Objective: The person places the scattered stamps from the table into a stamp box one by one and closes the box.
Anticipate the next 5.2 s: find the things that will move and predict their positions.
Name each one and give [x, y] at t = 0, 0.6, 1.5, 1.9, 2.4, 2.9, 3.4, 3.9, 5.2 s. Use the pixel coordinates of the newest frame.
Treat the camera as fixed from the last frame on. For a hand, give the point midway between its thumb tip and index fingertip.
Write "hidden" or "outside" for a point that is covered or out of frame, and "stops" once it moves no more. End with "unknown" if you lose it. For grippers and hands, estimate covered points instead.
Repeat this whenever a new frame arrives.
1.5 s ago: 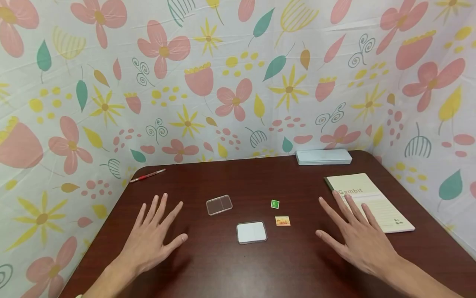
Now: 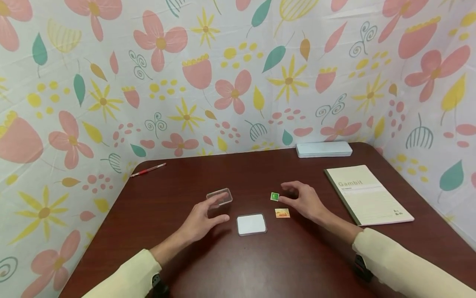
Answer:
green stamp: [274, 196] [274, 196] [275, 196] [275, 196] [275, 196] [277, 193] [277, 194] [275, 194] [259, 220]
left hand: [236, 206] [252, 217] [256, 223] stops
right hand: [289, 193] [286, 193] [285, 196] [285, 196] [285, 197] [287, 194] [287, 192] [284, 192] [267, 217]

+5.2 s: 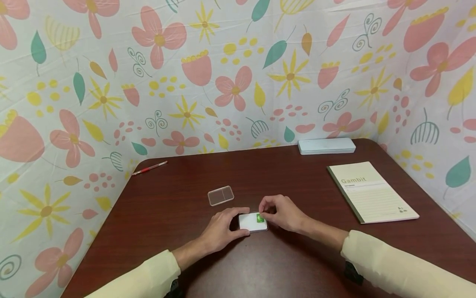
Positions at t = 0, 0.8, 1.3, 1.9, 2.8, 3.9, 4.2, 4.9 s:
right hand: [268, 215] [269, 218] [268, 219] [269, 219] [268, 216] [283, 193] [292, 197] [298, 209]

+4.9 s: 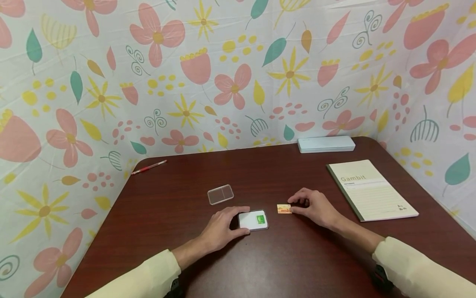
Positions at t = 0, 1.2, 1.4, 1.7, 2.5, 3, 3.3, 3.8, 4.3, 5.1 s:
orange and yellow stamp: [284, 209] [284, 204] [284, 203] [284, 206] [284, 207] [284, 207] [283, 205] [275, 203] [260, 209] [249, 221]
right hand: [298, 207] [297, 206] [298, 205] [297, 206] [297, 205] [297, 204] [295, 203] [287, 200] [272, 207] [261, 218]

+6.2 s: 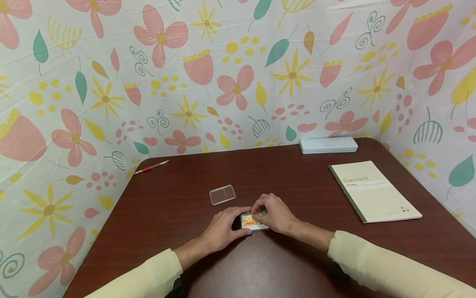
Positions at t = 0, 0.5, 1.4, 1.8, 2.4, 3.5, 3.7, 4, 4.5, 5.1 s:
left hand: [259, 220] [259, 220] [259, 220] [259, 220] [253, 211] [224, 196] stops
right hand: [260, 217] [260, 217] [261, 217] [262, 210] [253, 191] [240, 190] stops

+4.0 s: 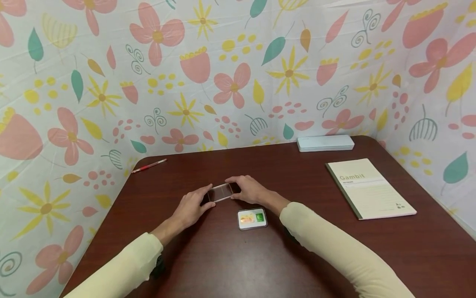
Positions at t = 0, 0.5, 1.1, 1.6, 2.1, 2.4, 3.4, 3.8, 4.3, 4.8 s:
clear plastic box lid: [220, 192] [220, 193] [223, 194] [235, 194] [245, 203] [250, 210] [253, 218] stops
left hand: [222, 194] [222, 194] [224, 194] [236, 194] [247, 204] [251, 211] [254, 219] stops
right hand: [235, 189] [235, 189] [238, 191] [251, 193] [261, 203] [265, 210] [268, 217] stops

